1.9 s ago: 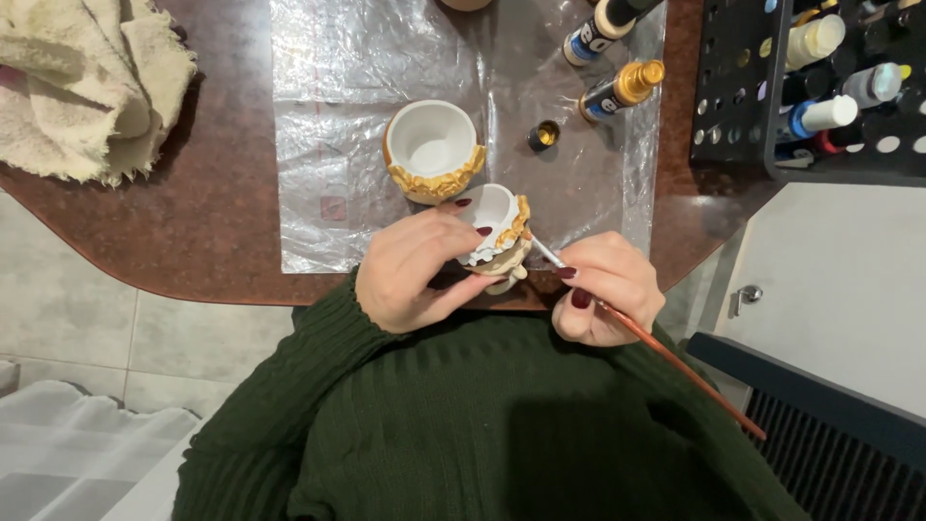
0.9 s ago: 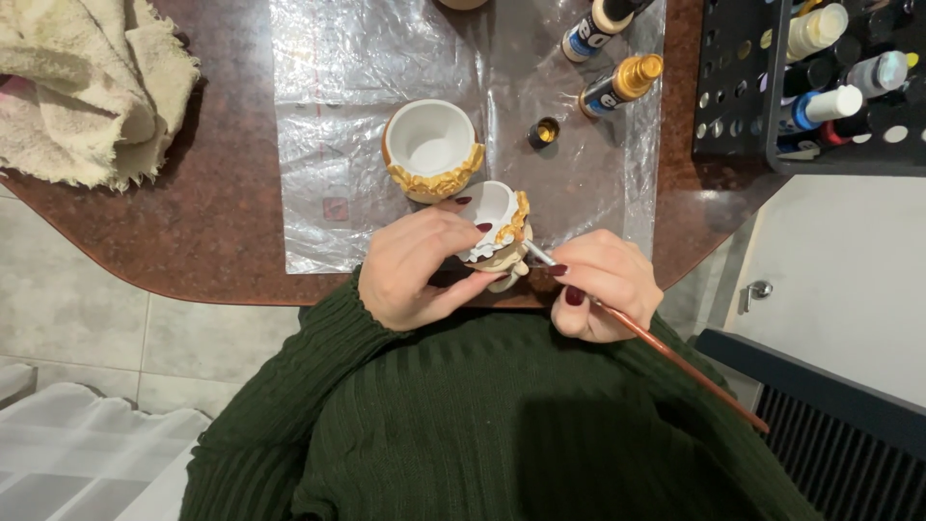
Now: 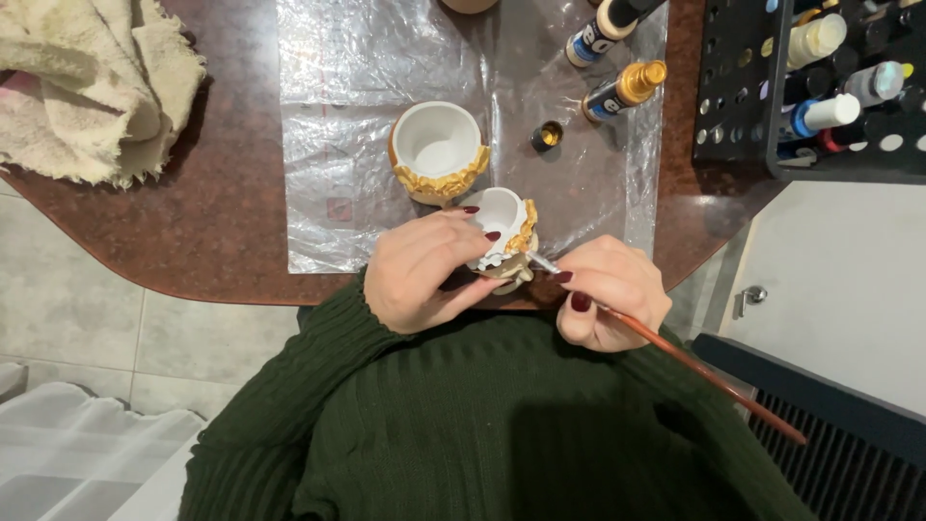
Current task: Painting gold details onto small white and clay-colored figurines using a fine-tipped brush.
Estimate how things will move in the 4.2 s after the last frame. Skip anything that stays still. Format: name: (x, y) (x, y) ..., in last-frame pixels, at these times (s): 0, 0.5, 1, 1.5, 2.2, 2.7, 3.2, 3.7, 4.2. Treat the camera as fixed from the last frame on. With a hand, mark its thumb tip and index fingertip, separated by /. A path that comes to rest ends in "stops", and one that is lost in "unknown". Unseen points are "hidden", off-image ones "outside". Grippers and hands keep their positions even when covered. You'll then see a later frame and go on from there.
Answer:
girl figurine pot with white and gold flower crown: (501, 237) (502, 238) (500, 238) (500, 237) (499, 233) (502, 234) (501, 235) (500, 234) (510, 278)
orange-handled paintbrush: (661, 343) (660, 349) (654, 349) (666, 340) (644, 356) (631, 364) (655, 358) (687, 343) (823, 156)
left hand: (501, 276)/(487, 242) (501, 277)/(487, 242) (503, 277)/(486, 243) (500, 278)/(485, 243) (514, 269)/(496, 244) (516, 269)/(495, 242) (514, 272)/(495, 246) (513, 270)/(492, 245) (501, 298)/(492, 242)
right hand: (566, 285)/(570, 270) (567, 284)/(572, 271) (562, 285)/(563, 274) (573, 281)/(573, 272) (568, 297)/(575, 285) (561, 297)/(568, 284) (569, 298)/(578, 282) (590, 286)/(600, 273) (765, 130)/(754, 128)

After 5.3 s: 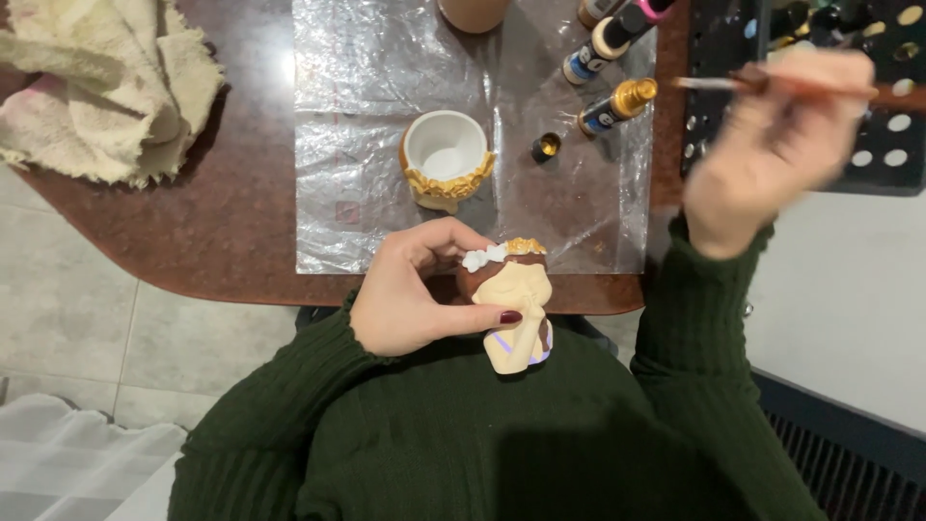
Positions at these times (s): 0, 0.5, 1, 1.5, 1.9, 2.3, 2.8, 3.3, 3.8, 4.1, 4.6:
girl figurine pot with white and gold flower crown: (509, 297) (509, 303) (508, 303) (510, 302) (511, 302) (509, 280) (502, 269) stops
orange-handled paintbrush: (810, 90) (723, 256) (719, 258) (723, 266) (732, 263) (723, 291) (714, 338) (688, 360) (693, 363) (700, 357) (808, 70)
left hand: (504, 317)/(494, 264) (509, 323)/(500, 267) (507, 324)/(498, 268) (509, 323)/(500, 267) (511, 323)/(501, 267) (516, 306)/(497, 257) (512, 300)/(491, 254) stops
right hand: (770, 80)/(762, 84) (622, 259)/(611, 239) (610, 258)/(597, 241) (612, 260)/(602, 242) (630, 255)/(619, 239) (621, 280)/(614, 257) (578, 285)/(583, 266) (561, 288)/(571, 272) (557, 290)/(565, 278) (575, 298)/(578, 279) (744, 63)/(727, 80)

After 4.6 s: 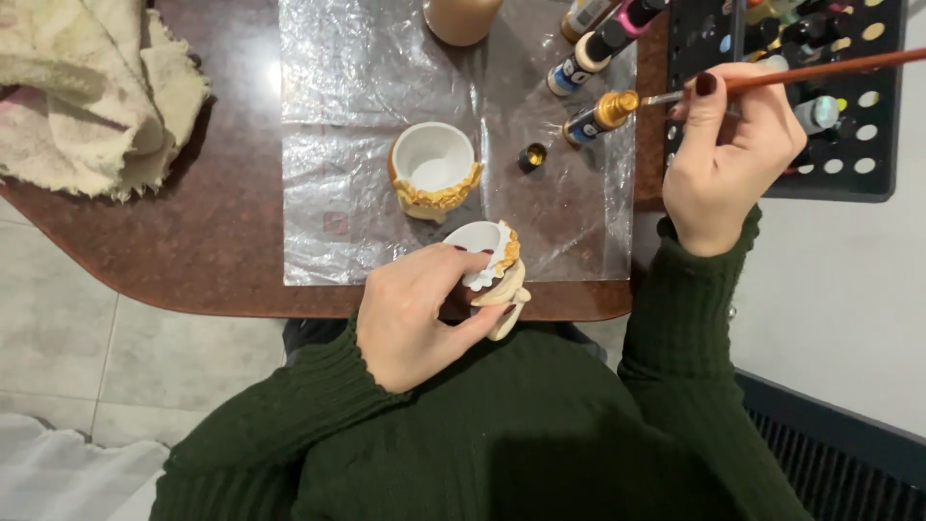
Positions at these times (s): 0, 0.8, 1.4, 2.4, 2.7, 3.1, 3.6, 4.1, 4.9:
orange-handled paintbrush: (778, 77) (708, 352) (648, 340) (656, 336) (654, 336) (659, 336) (674, 345) (667, 344) (707, 303)
right hand: (719, 70)/(703, 86) (616, 300)/(613, 292) (551, 299)/(552, 282) (555, 298)/(556, 283) (555, 295)/(557, 283) (563, 296)/(560, 285) (572, 297)/(570, 286) (568, 300)/(566, 285) (620, 272)/(609, 258)

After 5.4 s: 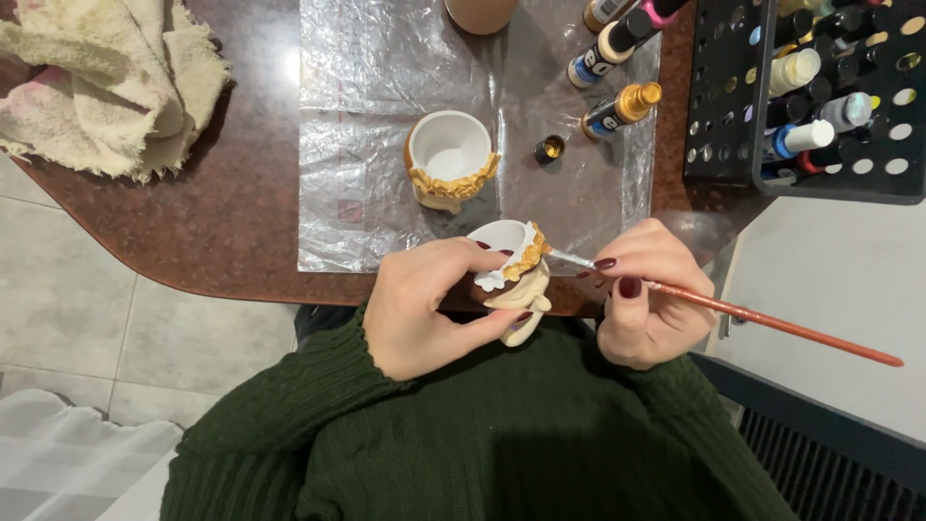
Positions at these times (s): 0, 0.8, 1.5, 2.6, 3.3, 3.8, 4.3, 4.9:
girl figurine pot with white and gold flower crown: (511, 275) (511, 281) (515, 297) (518, 254) (538, 215) (523, 201) stops
orange-handled paintbrush: (721, 307) (618, 270) (612, 257) (753, 238) (768, 293) (415, 284) (271, 207) (352, 232)
stained pale yellow rag: (111, 87) (111, 87) (111, 87) (111, 87) (111, 87) (137, 68) (205, 109) (213, 102)
left hand: (515, 310)/(498, 260) (511, 305)/(497, 250) (487, 332)/(493, 246) (510, 305)/(531, 262) (509, 273)/(543, 226) (187, 175)/(167, 159) (245, 195)/(225, 187) (234, 193)/(223, 177)
right hand: (625, 272)/(616, 260) (521, 347)/(616, 223) (537, 373)/(601, 211) (806, 340)/(744, 151) (791, 403)/(783, 194) (362, 306)/(324, 222) (254, 260)/(213, 174) (325, 240)/(290, 155)

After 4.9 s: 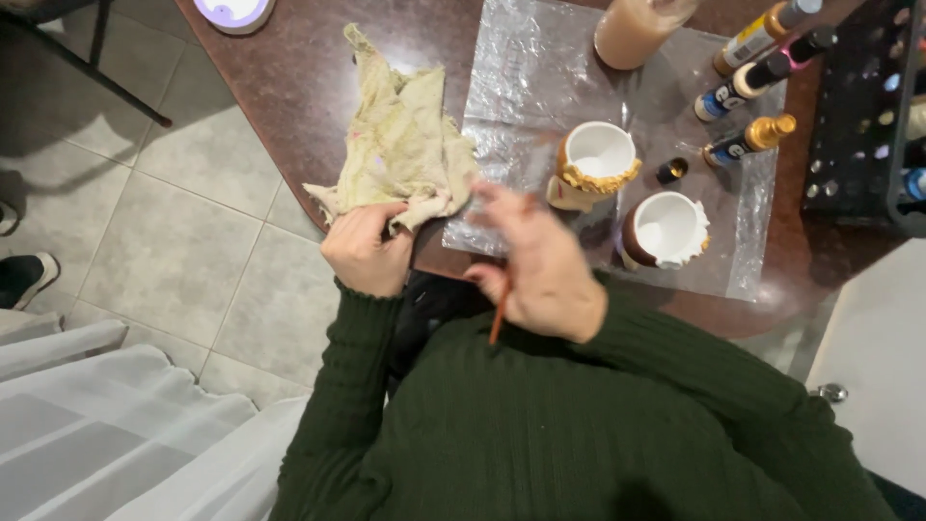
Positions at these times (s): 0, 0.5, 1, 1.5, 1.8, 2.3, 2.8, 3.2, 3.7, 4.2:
orange-handled paintbrush: (515, 263) outside outside outside (913, 167) outside (743, 421) (737, 411) (732, 405) (735, 403)
stained pale yellow rag: (398, 145) (373, 134) (366, 147) stops
left hand: (399, 218)/(398, 204) (418, 223)/(381, 203) (437, 241)/(435, 247) (437, 248)/(434, 250) (443, 235)/(465, 203) (558, 308)/(553, 295) (639, 319)/(638, 271) stops
right hand: (482, 267)/(487, 195) outside (897, 135)/(863, 151) outside outside/(918, 239) outside (690, 366)/(706, 357) (683, 358)/(699, 348) stops

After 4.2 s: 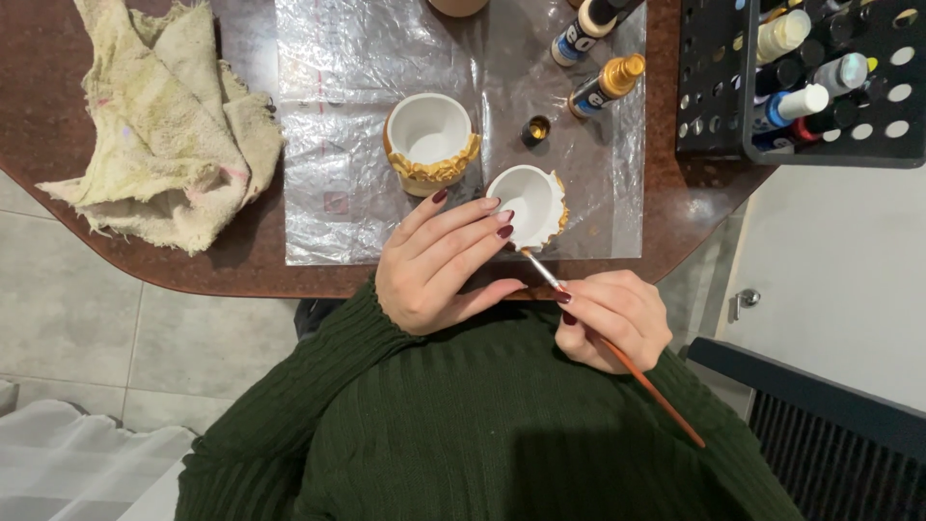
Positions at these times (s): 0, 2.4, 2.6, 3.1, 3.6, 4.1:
orange-handled paintbrush: (613, 347) hidden hidden (620, 330) (596, 328) (602, 332)
left hand: (512, 277)/(500, 232) (534, 243)/(537, 206) (510, 255)/(504, 207) (466, 265)/(487, 214) stops

